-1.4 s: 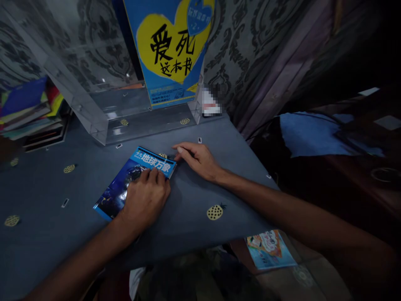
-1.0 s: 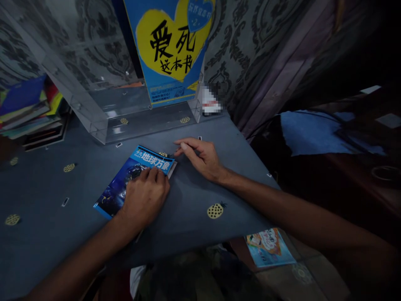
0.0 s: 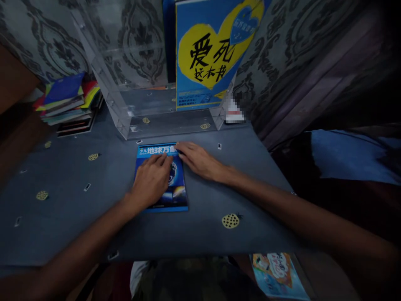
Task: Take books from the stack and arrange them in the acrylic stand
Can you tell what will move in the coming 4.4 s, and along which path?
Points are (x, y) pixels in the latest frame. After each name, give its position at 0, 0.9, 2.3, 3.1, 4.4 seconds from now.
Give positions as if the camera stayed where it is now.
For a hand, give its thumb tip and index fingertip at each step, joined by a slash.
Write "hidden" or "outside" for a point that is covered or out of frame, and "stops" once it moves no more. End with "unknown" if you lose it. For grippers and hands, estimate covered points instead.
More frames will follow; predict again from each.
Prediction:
left hand: (168, 166)/(173, 159) (187, 198)/(183, 190) (183, 179)/(185, 166) (172, 152)/(176, 146) (152, 142)/(150, 147)
right hand: (178, 156)/(171, 151) (199, 197)/(182, 191) (197, 213)/(188, 209) (180, 176)/(173, 170) (174, 188)/(168, 167)

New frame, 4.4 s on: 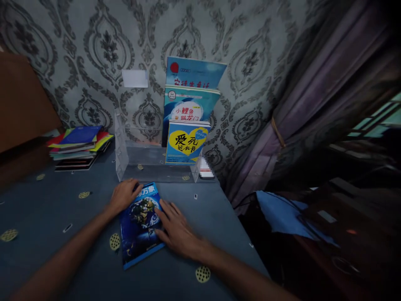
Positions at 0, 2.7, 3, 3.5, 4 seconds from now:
blue book with Earth cover: (142, 221) (163, 210) (165, 208) (167, 203) (170, 194)
left hand: (143, 184)/(140, 188) (158, 214)/(160, 212) (158, 210)/(159, 210) (160, 206)/(156, 207) (159, 202)/(163, 193)
right hand: (155, 231)/(153, 208) (182, 214)/(175, 203) (183, 212)/(175, 201) (184, 206)/(175, 195) (184, 195)/(188, 206)

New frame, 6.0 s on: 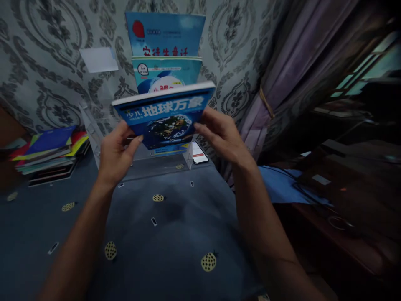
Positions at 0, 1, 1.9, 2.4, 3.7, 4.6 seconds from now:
blue book with Earth cover: (167, 121) (174, 142) (172, 148) (173, 148) (175, 151) (179, 155)
left hand: (143, 135)/(143, 130) (155, 149)/(157, 144) (154, 152)/(155, 151) (156, 151)/(155, 149) (156, 156)/(155, 149) (145, 160)/(147, 154)
right hand: (191, 123)/(183, 118) (194, 143)/(190, 144) (191, 145)/(189, 146) (192, 142)/(188, 138) (198, 146)/(194, 148) (201, 123)/(196, 120)

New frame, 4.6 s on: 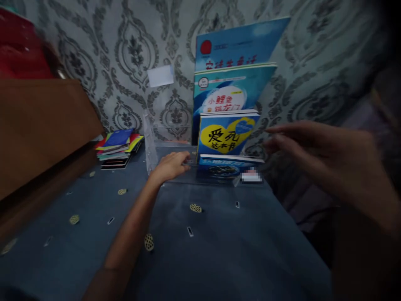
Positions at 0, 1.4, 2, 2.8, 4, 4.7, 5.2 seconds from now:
thin violet-blue booklet: (118, 137) (113, 147) (129, 198) (150, 209) (189, 228) stops
left hand: (187, 167)/(190, 162) (119, 157)/(124, 155) (134, 176)/(132, 180) (140, 198)/(133, 193) (166, 204)/(166, 200) (177, 228)/(187, 212) (179, 227)/(187, 213)
right hand: (269, 139)/(260, 135) (167, 238)/(159, 241) (165, 238)/(158, 240) (179, 222)/(170, 220) (184, 233)/(178, 229) (184, 232)/(179, 214) (185, 232)/(188, 207)

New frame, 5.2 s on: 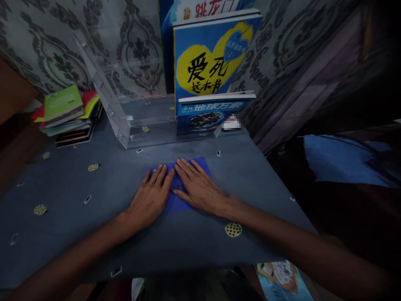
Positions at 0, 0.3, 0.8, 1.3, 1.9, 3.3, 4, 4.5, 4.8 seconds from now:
left hand: (166, 187)/(173, 172) (165, 186)/(172, 172) (181, 188)/(181, 171) (160, 189)/(157, 174) (172, 186)/(173, 172) (213, 208)/(222, 201) (215, 224)/(220, 206) (205, 232)/(209, 211) (192, 231)/(193, 209)
right hand: (172, 190)/(172, 167) (180, 187)/(182, 165) (185, 186)/(186, 164) (186, 184)/(186, 164) (207, 151)/(197, 147) (206, 155)/(196, 155) (201, 165)/(193, 157) (195, 173)/(189, 162) (194, 174)/(190, 162)

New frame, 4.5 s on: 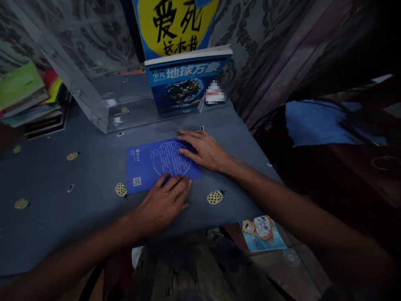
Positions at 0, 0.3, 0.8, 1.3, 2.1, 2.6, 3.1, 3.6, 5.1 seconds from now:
left hand: (189, 203)/(193, 184) (176, 204)/(178, 184) (144, 207)/(146, 188) (138, 209)/(138, 193) (135, 207)/(136, 193) (136, 210)/(139, 194) (140, 195)/(141, 182) (142, 156)/(140, 156) (145, 148)/(142, 133)
right hand: (178, 150)/(173, 140) (177, 151)/(174, 141) (177, 152)/(173, 142) (153, 190)/(140, 177) (130, 184)/(121, 163) (158, 157)/(156, 139) (176, 161)/(173, 145) (179, 205)/(176, 183) (180, 199)/(167, 152)

